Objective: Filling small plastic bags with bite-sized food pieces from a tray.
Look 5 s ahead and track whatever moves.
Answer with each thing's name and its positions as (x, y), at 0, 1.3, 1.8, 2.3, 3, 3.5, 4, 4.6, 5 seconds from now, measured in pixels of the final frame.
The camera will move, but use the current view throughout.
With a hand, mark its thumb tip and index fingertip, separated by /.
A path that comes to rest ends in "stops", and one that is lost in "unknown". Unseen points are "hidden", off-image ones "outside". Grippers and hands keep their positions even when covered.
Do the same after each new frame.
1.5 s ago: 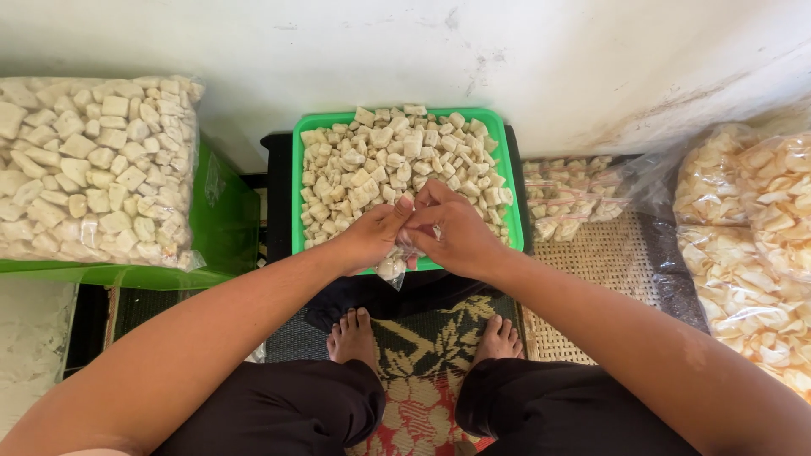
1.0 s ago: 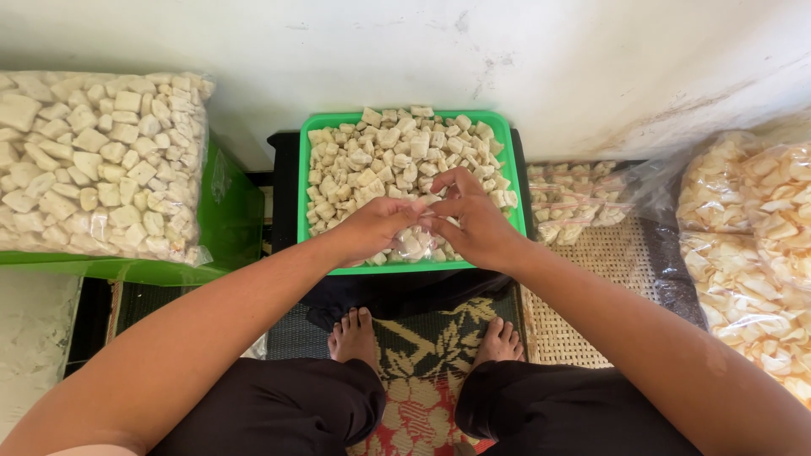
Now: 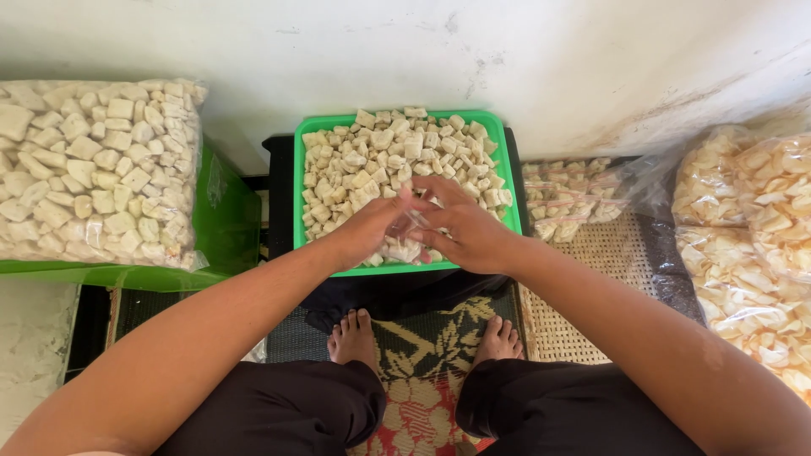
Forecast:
left hand: (412, 185)/(416, 232) (396, 177)/(427, 224) (382, 170)/(421, 228) (403, 181)/(425, 222) (402, 183)/(422, 229) (418, 190)/(434, 230) (400, 186)/(418, 248) (391, 175)/(424, 230) (394, 180)/(417, 239)
right hand: (412, 237)/(416, 236) (432, 245)/(435, 234) (438, 220)/(435, 221) (423, 216)/(419, 208) (410, 226)/(407, 230) (419, 227)/(413, 222) (421, 234)/(422, 229) (428, 257)/(429, 245) (445, 200)/(440, 192)

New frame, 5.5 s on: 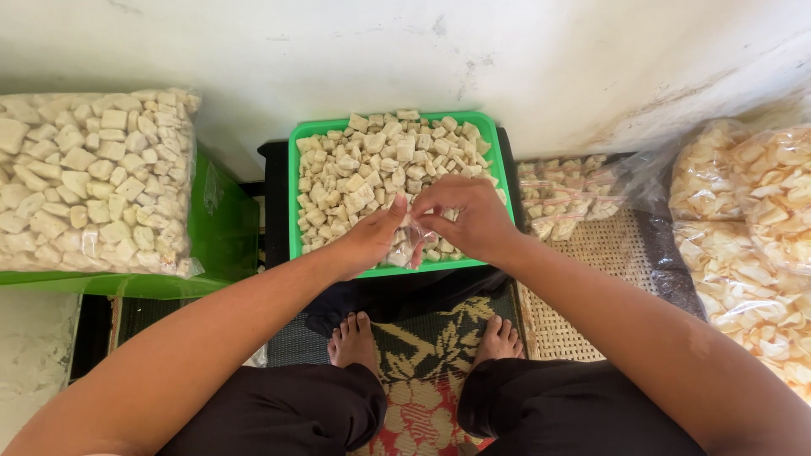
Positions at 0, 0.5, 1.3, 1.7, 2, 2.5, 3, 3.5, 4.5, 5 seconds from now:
small clear zip bag of food pieces: (402, 243) (398, 255) (395, 233) (387, 222) (384, 218) (381, 219) (383, 219) (390, 223) (396, 233) (393, 235)
left hand: (400, 195)/(425, 247) (422, 196)/(434, 242) (392, 175)/(399, 211) (358, 165)/(417, 214) (343, 159)/(413, 200) (338, 161)/(411, 199) (344, 161)/(413, 200) (365, 170)/(419, 215) (401, 181)/(419, 234) (393, 182)/(415, 233)
right hand: (417, 221)/(416, 219) (410, 229)/(410, 229) (407, 231)/(410, 214) (432, 212)/(429, 211) (421, 256)/(408, 243) (436, 244)/(433, 226) (426, 252)/(404, 252) (429, 204)/(427, 185) (408, 222)/(411, 211) (407, 230)/(412, 226)

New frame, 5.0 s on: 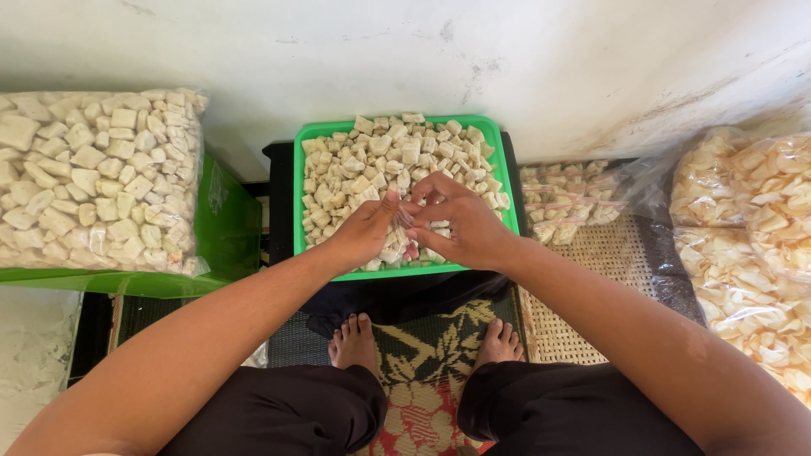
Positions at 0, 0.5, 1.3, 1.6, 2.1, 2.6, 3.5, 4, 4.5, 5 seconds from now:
small clear zip bag of food pieces: (395, 239) (394, 238) (388, 223) (388, 223) (395, 235) (397, 236) (399, 231) (394, 226) stops
left hand: (396, 187)/(416, 238) (378, 184)/(407, 223) (361, 167)/(413, 209) (361, 169)/(414, 210) (394, 182)/(422, 216) (387, 186)/(426, 221) (376, 187)/(420, 211) (365, 177)/(415, 218) stops
right hand: (409, 234)/(414, 231) (408, 217)/(401, 208) (417, 264)/(396, 267) (416, 258)/(406, 256) (420, 208)/(405, 211) (418, 219)/(408, 224) (425, 212)/(412, 207) (428, 253)/(422, 242) (432, 259)/(433, 241) (433, 244)/(432, 240)

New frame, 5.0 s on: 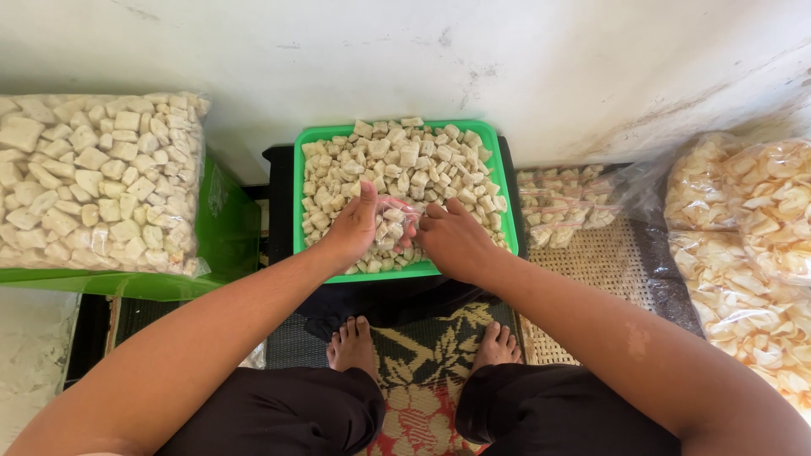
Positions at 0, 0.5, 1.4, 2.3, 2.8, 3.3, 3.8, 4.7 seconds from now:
small clear zip bag of food pieces: (390, 224) (392, 224) (401, 240) (400, 240) (398, 235) (398, 231) (405, 236) (412, 227)
left hand: (365, 178)/(413, 218) (366, 179)/(413, 219) (399, 198)/(417, 229) (391, 198)/(411, 234) (381, 185)/(414, 211) (392, 183)/(426, 214) (390, 189)/(420, 216) (403, 205)/(402, 204)
right hand: (430, 244)/(430, 241) (428, 251)/(429, 247) (407, 223)/(408, 216) (405, 225)/(404, 219) (411, 216)/(398, 209) (412, 224)/(413, 220) (414, 218)/(406, 215) (423, 211)/(425, 196)

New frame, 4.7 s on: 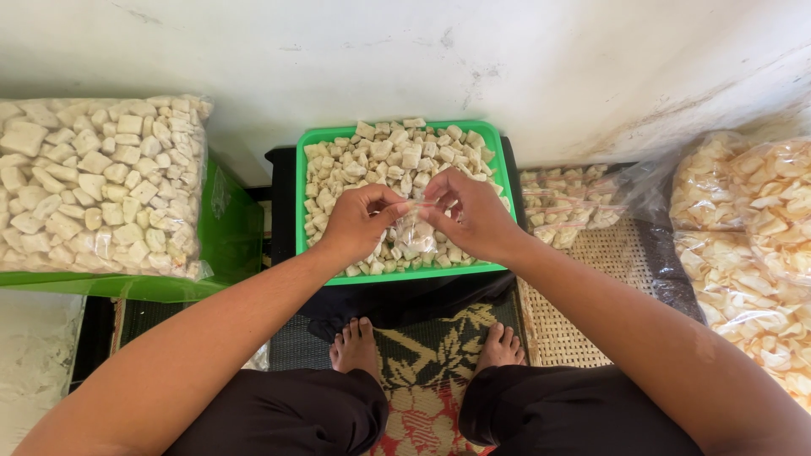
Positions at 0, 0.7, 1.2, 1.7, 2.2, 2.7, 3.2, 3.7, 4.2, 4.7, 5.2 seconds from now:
small clear zip bag of food pieces: (413, 229) (417, 221) (422, 224) (423, 227) (421, 225) (421, 222) (420, 227) (526, 181) (623, 260) (595, 249) (596, 244)
left hand: (404, 207)/(403, 206) (403, 211)/(399, 205) (410, 214)/(405, 209) (412, 214)/(411, 212) (410, 206)/(411, 212) (413, 202)/(410, 206) (360, 359)/(348, 322) (531, 403)/(537, 389) (439, 244)/(430, 248) (445, 238)/(437, 241) (445, 243)/(438, 246)
right hand: (424, 213)/(426, 198) (437, 207)/(435, 206) (435, 207)/(435, 209) (430, 207)/(430, 209) (429, 208)/(429, 211) (426, 207)/(426, 205) (426, 216)/(427, 215) (545, 178)/(546, 175) (638, 259)/(633, 254) (612, 249)/(611, 238) (592, 269)/(590, 262)

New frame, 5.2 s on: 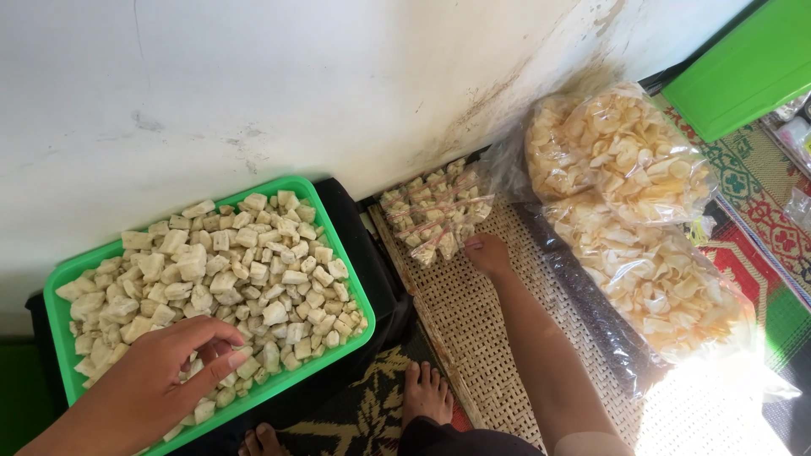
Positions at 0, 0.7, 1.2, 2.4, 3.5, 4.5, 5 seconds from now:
left hand: (238, 360)/(239, 360) (130, 453)/outside outside outside outside outside outside
right hand: (469, 254)/(466, 247) (312, 436)/(304, 449) outside outside outside outside outside

